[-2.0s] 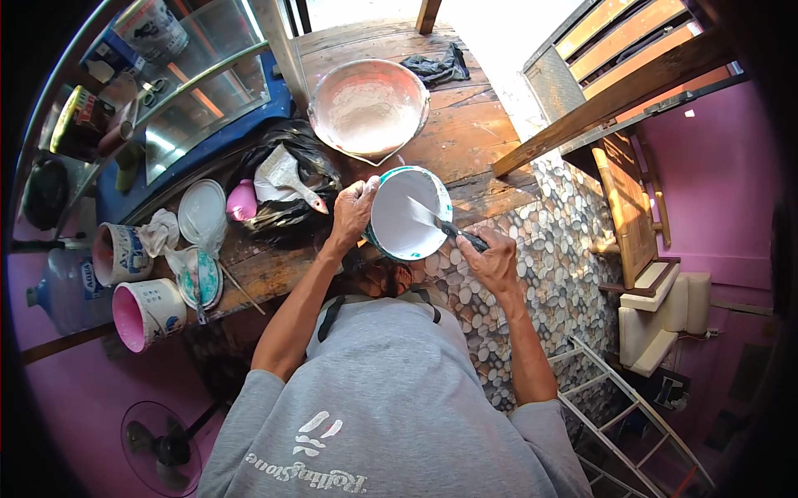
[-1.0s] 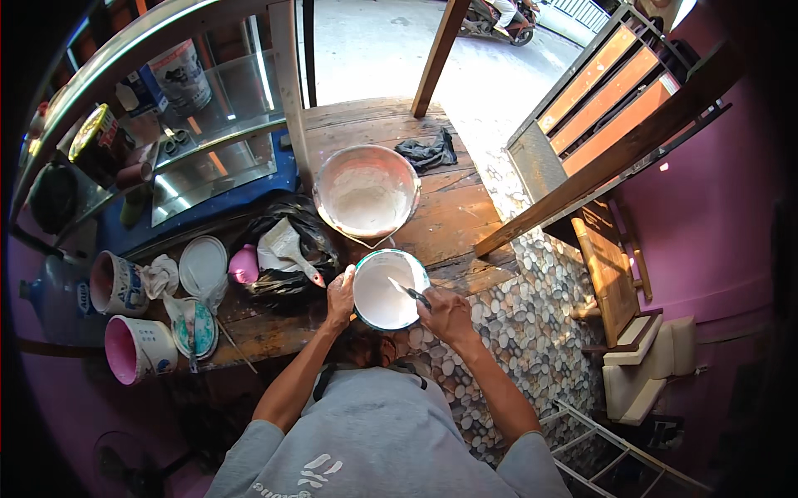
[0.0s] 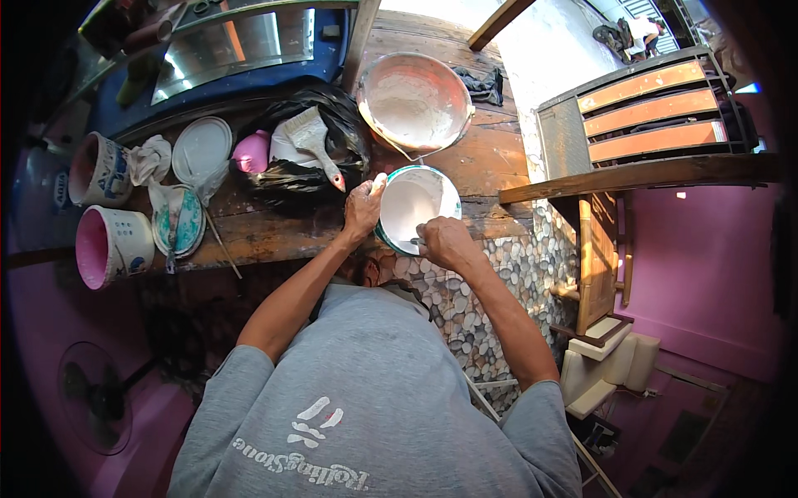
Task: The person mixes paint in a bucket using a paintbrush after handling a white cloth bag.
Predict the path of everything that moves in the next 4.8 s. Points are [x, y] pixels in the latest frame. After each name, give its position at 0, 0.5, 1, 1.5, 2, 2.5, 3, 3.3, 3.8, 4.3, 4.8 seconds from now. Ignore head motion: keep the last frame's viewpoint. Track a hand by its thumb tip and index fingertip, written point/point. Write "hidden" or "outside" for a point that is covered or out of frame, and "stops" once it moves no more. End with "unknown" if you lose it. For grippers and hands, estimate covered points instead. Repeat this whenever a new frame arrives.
putty knife with black handle: [419, 240] [421, 196] [421, 237] [445, 219] [441, 214] [408, 207] [408, 223] [436, 214] [431, 202] [427, 217] [414, 224]
right hand: [425, 241]/[428, 239] [425, 201]/[434, 198] [424, 242]/[432, 238] [452, 225]/[462, 226] [444, 218]/[454, 218] [413, 211]/[424, 211] [414, 223]/[424, 221] [436, 214]/[447, 213] [433, 204]/[443, 201] [429, 217]/[441, 213] [419, 219]/[430, 215]

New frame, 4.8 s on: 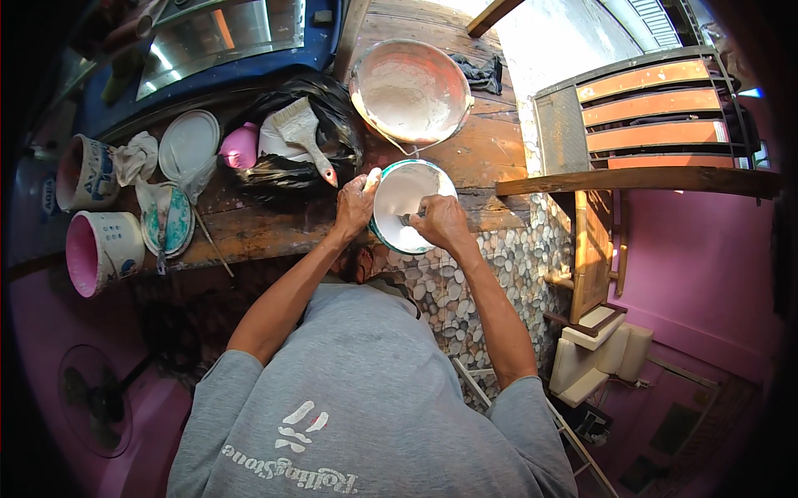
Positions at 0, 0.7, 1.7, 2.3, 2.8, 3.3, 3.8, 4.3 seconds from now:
putty knife with black handle: [409, 219] [402, 209] [413, 225] [426, 223] [426, 220] [417, 223] [409, 218] [440, 228]
left hand: [379, 175]/[373, 187] [380, 176]/[373, 189] [380, 175]/[374, 188] [379, 176]/[373, 185] [378, 175]/[373, 187] [378, 177]/[373, 186] [379, 175]/[373, 187] [324, 177]/[312, 179]
right hand: [415, 214]/[426, 209] [408, 211]/[420, 206] [421, 222]/[432, 218] [431, 218]/[442, 215] [429, 213]/[441, 209] [423, 214]/[435, 209] [421, 217]/[433, 212] [456, 237]/[461, 238]

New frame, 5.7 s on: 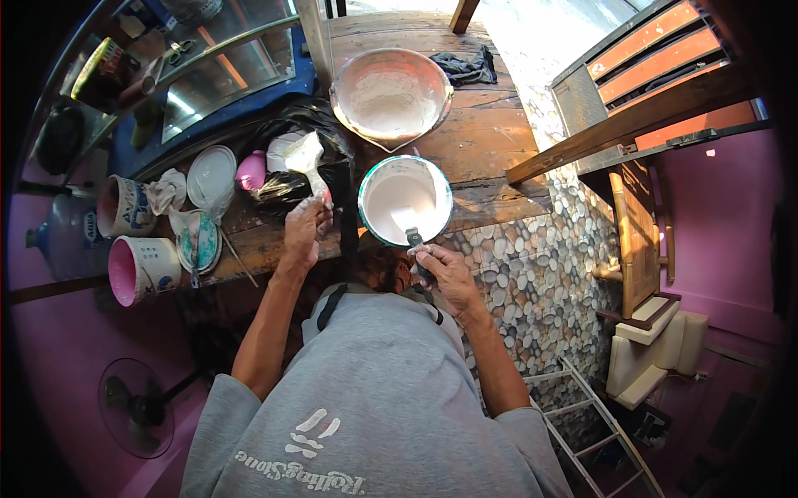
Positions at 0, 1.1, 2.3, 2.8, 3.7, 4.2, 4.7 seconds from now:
putty knife with black handle: [414, 239] [397, 220] [369, 224] [368, 230] [360, 227] [273, 218] [197, 261]
wide paintbrush with red-tipped handle: [311, 168] [433, 226] [438, 206] [472, 210] [446, 204] stops
left hand: [320, 197]/[323, 201] [406, 237]/[417, 250] [351, 236]/[347, 261] [347, 244]/[340, 239] [339, 251]/[332, 240] [280, 248]/[274, 253] [210, 275]/[203, 279]
right hand: [419, 255]/[410, 256] [428, 257]/[414, 259] [462, 207]/[480, 214] [498, 217]/[513, 232] [470, 206]/[486, 212] [471, 223]/[486, 229] [471, 234]/[486, 240]

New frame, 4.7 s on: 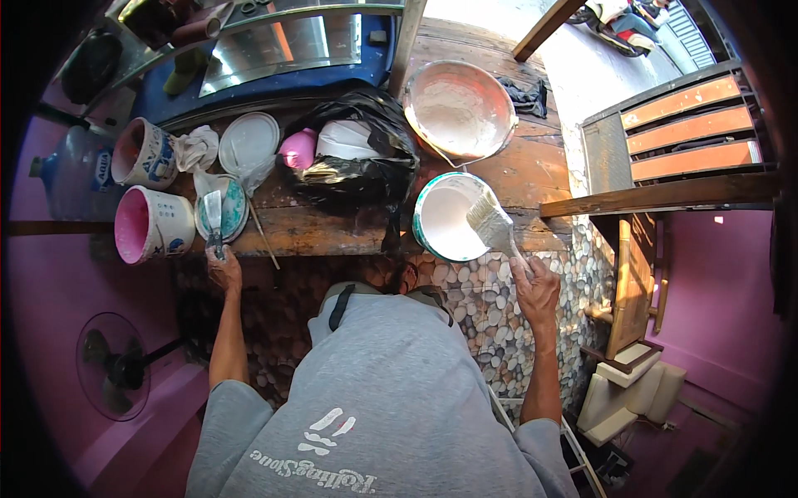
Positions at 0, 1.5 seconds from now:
wide paintbrush with red-tipped handle: [499, 232] [506, 269]
left hand: [226, 246]/[216, 248] [424, 189]/[426, 190]
right hand: [515, 262]/[524, 270] [517, 293]/[514, 306]

